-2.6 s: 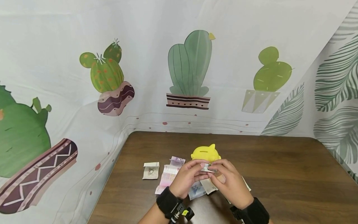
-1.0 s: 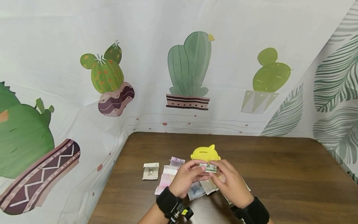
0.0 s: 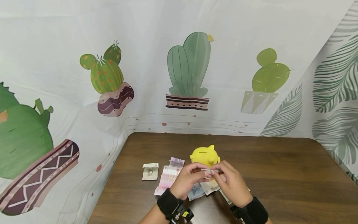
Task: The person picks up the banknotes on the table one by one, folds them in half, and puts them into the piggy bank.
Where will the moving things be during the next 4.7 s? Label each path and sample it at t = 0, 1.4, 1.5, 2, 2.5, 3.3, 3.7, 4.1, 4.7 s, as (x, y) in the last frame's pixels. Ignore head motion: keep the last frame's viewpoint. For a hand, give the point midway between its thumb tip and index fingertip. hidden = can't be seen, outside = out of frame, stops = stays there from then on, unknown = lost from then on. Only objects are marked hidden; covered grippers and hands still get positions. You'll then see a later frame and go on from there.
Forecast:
pale green banknote: (210, 172) (213, 171) (214, 170) (214, 167) (215, 157) (211, 151) (209, 151) (208, 150) (205, 150)
left hand: (206, 170) (206, 170) (206, 170) (201, 165) (199, 162) (200, 164) stops
right hand: (209, 172) (209, 169) (208, 170) (210, 167) (210, 157) (206, 151) (205, 151) (202, 152) (200, 147)

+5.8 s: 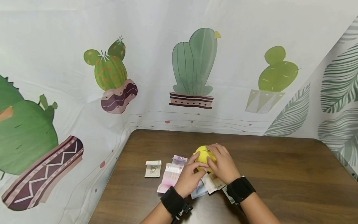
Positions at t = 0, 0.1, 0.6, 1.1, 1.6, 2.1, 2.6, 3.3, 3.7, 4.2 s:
left hand: (205, 168) (205, 168) (205, 169) (204, 168) (202, 164) (190, 152) (180, 146) (164, 150) (159, 154) (156, 159)
right hand: (204, 152) (204, 153) (205, 155) (206, 153) (216, 153) (219, 153) (219, 154) (217, 155) (215, 156) (215, 157)

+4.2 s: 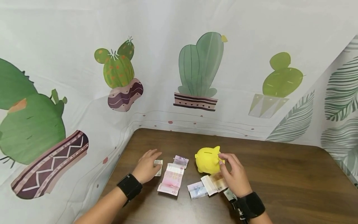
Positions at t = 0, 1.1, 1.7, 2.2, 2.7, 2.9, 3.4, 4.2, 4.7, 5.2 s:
beige banknote: (157, 168) (156, 168) (165, 160) (181, 157) (191, 157) (195, 156) (203, 162) (206, 166) (208, 165) (209, 163)
left hand: (158, 158) (155, 159) (162, 151) (178, 149) (189, 150) (193, 150) (202, 157) (205, 160) (203, 152) (208, 161)
right hand: (217, 159) (216, 160) (216, 160) (215, 161) (211, 163) (209, 164) (205, 167) (207, 173) (209, 171) (212, 170)

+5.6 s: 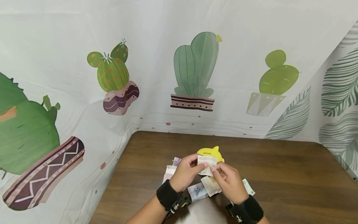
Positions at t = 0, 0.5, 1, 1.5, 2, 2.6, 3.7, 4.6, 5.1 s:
right hand: (211, 171) (211, 170) (211, 165) (209, 166) (209, 164) (209, 163) (207, 166) (205, 167) (209, 166)

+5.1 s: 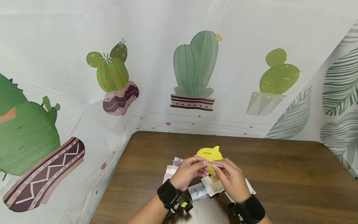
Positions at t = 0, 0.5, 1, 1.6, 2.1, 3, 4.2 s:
beige banknote: (214, 165) (215, 162) (215, 159) (215, 153) (213, 152) (209, 152) hidden
left hand: (206, 164) (206, 165) (203, 161) (200, 157) stops
right hand: (210, 166) (210, 162) (210, 159) (211, 153) (209, 153) (204, 149) (204, 153)

